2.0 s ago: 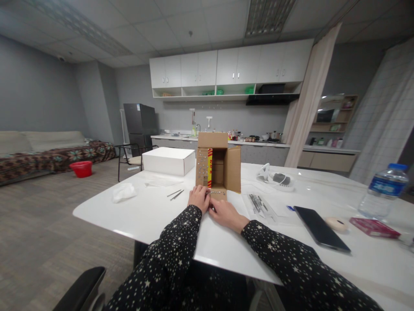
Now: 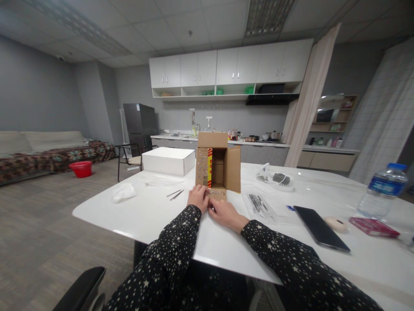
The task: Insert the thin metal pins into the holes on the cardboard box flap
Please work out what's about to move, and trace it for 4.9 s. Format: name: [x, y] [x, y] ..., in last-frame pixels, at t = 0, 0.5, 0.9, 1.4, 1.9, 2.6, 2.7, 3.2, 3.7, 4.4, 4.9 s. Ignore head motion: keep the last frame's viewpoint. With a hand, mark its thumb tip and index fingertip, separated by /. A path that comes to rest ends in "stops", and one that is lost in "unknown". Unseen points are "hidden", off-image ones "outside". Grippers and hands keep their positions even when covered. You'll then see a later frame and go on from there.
thin dark metal pin tool: [211, 207] [211, 207] [211, 207] hidden hidden hidden hidden hidden [209, 210] [208, 214] [206, 217]
right hand: [210, 208]/[210, 208] [210, 209]/[210, 207] [210, 208]/[211, 207] [210, 203]/[214, 198] [212, 201]/[212, 202] [211, 201]/[210, 203] [211, 202]/[211, 203] [211, 205]/[210, 204] [211, 211]/[206, 210] [211, 212]/[204, 213] [211, 212]/[206, 214]

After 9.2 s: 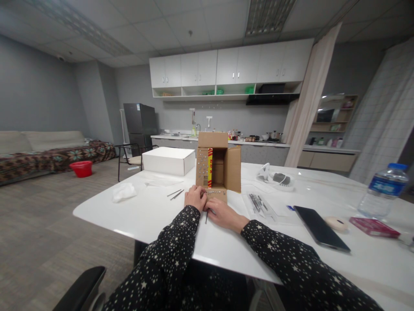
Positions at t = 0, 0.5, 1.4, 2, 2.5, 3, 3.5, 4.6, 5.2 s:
left hand: [204, 194]/[205, 193] [205, 194]/[205, 193] [206, 191]/[205, 190] [207, 193]/[209, 192] [210, 196]/[212, 195] [210, 198]/[213, 195] [203, 191]/[205, 187] stops
right hand: [210, 212]/[205, 214] [210, 212]/[205, 214] [212, 207]/[208, 206] [211, 202]/[210, 198] [212, 201]/[210, 200] [212, 202]/[209, 203] [211, 210]/[208, 210] [204, 215]/[204, 210] [202, 220]/[205, 213]

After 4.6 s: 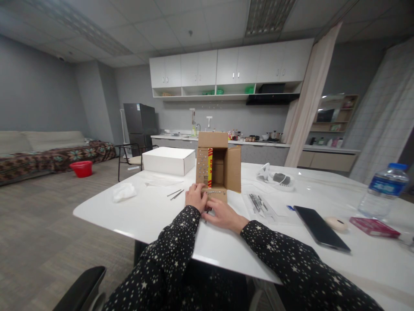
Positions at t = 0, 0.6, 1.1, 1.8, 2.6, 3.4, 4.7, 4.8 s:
thin dark metal pin tool: [206, 215] [207, 214] [208, 212] [208, 211] [209, 206] stops
left hand: [205, 193]/[206, 187] [205, 193]/[205, 187] [205, 193]/[206, 187] [206, 194]/[210, 191] [202, 195]/[204, 192] [201, 194]/[203, 192] [206, 195]/[210, 193] [206, 195]/[211, 193]
right hand: [204, 215]/[204, 211] [202, 220]/[205, 213] [203, 216]/[206, 215] [206, 213]/[207, 214] [209, 208]/[208, 209] stops

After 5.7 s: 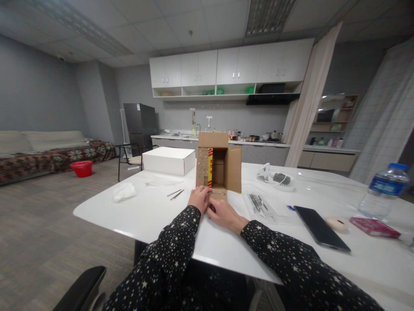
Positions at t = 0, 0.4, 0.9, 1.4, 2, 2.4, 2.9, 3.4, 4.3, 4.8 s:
thin dark metal pin tool: [210, 206] [209, 214] [209, 214] [209, 214] [209, 214] [209, 214] [210, 210] [209, 210] [206, 215] hidden
right hand: [209, 209]/[209, 210] [210, 205]/[209, 206] [212, 203]/[211, 200] [214, 201]/[210, 193] [211, 201]/[210, 205] [211, 207]/[208, 209] [210, 213]/[208, 213] [210, 214]/[209, 214] [209, 211]/[208, 210] [209, 210]/[207, 209]

